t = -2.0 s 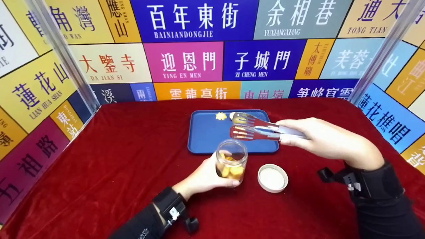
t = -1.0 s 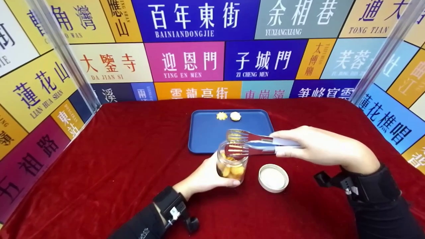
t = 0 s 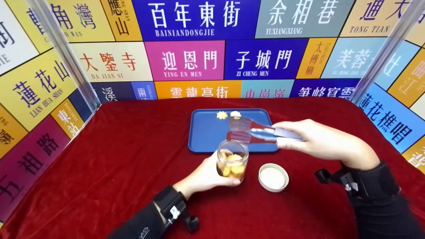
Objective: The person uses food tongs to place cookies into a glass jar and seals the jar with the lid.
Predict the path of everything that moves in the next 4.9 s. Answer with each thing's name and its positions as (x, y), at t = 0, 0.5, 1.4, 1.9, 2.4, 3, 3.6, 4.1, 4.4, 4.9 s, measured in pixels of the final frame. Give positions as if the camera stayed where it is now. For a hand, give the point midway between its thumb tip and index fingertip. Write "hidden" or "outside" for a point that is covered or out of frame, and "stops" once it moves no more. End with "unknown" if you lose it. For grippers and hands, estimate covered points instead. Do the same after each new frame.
metal tongs with white handles: (271, 134) (279, 125) (260, 117) (256, 121) (256, 121) (269, 118) (275, 120) (276, 119) (277, 122) (276, 129)
pale-topped round cookie: (235, 115) (235, 115) (235, 115) (235, 115) (235, 117) (241, 110) (243, 112) (238, 114) (236, 122) (236, 152)
right hand: (276, 136) (285, 127) (265, 119) (259, 123) (261, 122) (271, 119) (279, 120) (284, 123) (285, 127) (285, 134)

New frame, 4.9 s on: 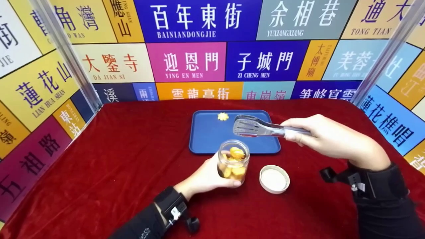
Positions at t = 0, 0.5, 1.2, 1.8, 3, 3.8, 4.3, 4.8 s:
metal tongs with white handles: (278, 130) (278, 125) (280, 127) (267, 126) (247, 121) (273, 135) stops
yellow flower-shaped cookie: (223, 117) (223, 117) (223, 117) (223, 117) (224, 118) (243, 135) stops
right hand: (286, 135) (284, 128) (285, 131) (270, 129) (251, 121) (276, 138) (275, 139) (274, 141)

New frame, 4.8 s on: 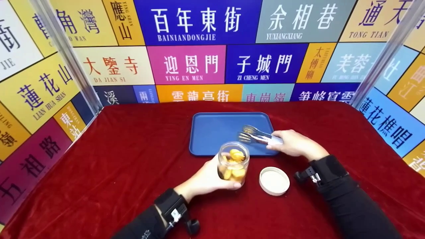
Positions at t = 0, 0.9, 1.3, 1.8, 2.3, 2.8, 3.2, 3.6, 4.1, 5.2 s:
metal tongs with white handles: (271, 139) (274, 126) (275, 138) (269, 147) (268, 145) (270, 140) (286, 119) (306, 120) (307, 133) (307, 140)
yellow flower-shaped cookie: (245, 136) (248, 122) (239, 131) (234, 146) (233, 160) stops
right hand: (273, 143) (283, 130) (281, 141) (280, 152) (281, 149) (280, 146) (292, 122) (308, 121) (308, 135) (308, 141)

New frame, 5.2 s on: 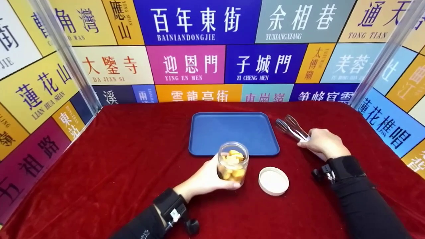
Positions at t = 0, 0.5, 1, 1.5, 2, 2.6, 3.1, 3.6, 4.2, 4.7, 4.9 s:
round white jar lid: (274, 181) (274, 181) (274, 181) (272, 181) (271, 157) (264, 149) (264, 148) (260, 142) (245, 141) (236, 146) (235, 149)
right hand: (308, 141) (305, 130) (273, 167) (275, 183) (273, 157) (265, 147) (264, 146) (260, 137) (246, 137) (236, 144) (233, 146)

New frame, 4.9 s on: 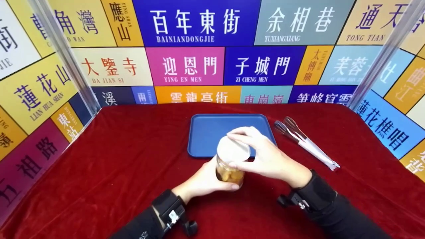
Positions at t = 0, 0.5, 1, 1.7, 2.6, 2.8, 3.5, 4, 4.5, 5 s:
right hand: (232, 147) (231, 150) (234, 148) (237, 150) stops

